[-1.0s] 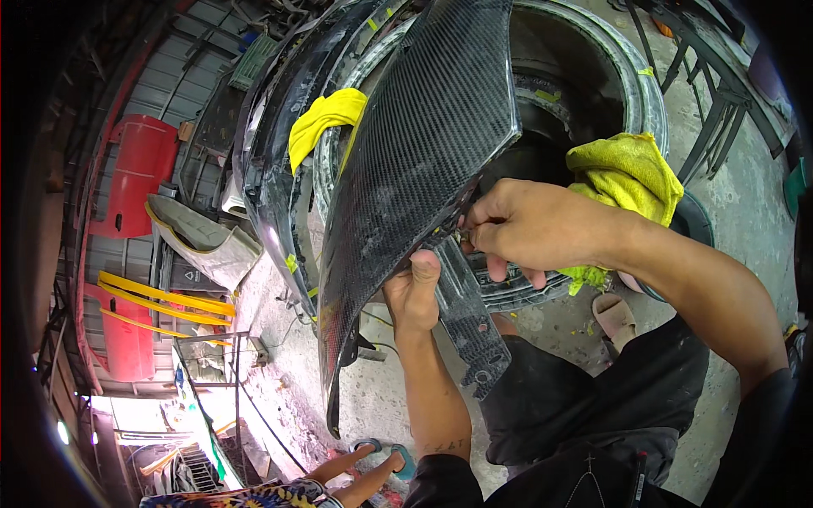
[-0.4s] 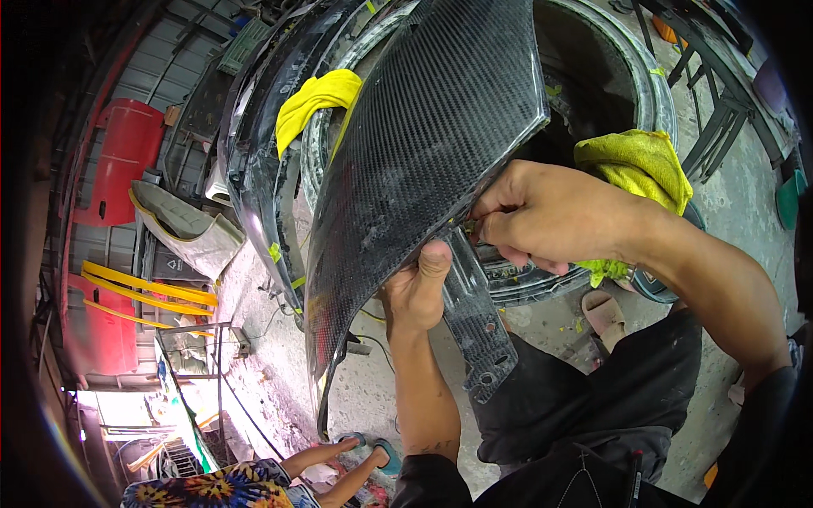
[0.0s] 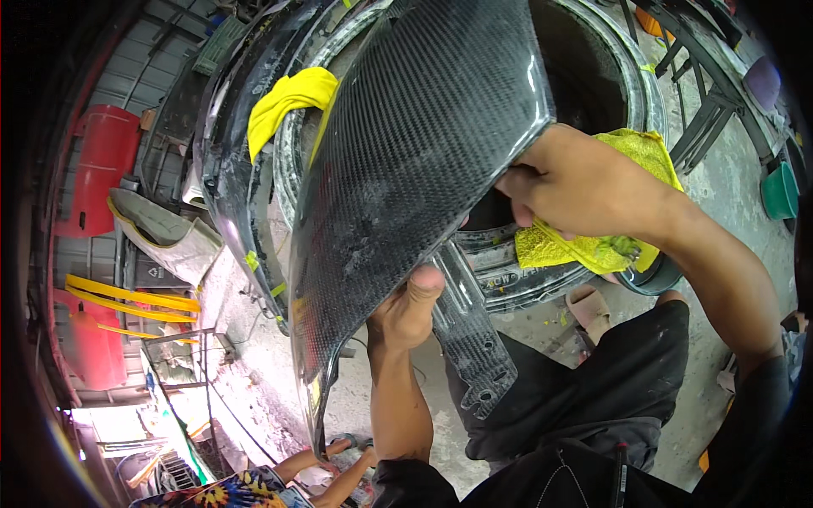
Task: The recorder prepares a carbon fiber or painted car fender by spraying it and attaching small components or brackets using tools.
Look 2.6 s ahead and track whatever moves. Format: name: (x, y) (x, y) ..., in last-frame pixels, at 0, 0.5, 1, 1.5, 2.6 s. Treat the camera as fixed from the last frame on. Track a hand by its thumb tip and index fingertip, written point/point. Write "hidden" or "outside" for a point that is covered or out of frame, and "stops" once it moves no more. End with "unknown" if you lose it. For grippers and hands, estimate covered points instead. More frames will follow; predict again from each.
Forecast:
carbon fiber car fender: (413, 152) (356, 172) (343, 210) (295, 326) (380, 423)
wad of green masking tape: (622, 248) (668, 323) (686, 366) (581, 438) hidden
left hand: (435, 274)/(431, 214) (360, 384)/(368, 354) (314, 437)/(321, 423) (312, 435)/(311, 423) (371, 486)/(355, 475)
right hand: (517, 186)/(507, 183) (713, 308)/(704, 298) (695, 298)/(677, 283) (548, 389)/(531, 384) (401, 494)/(381, 482)

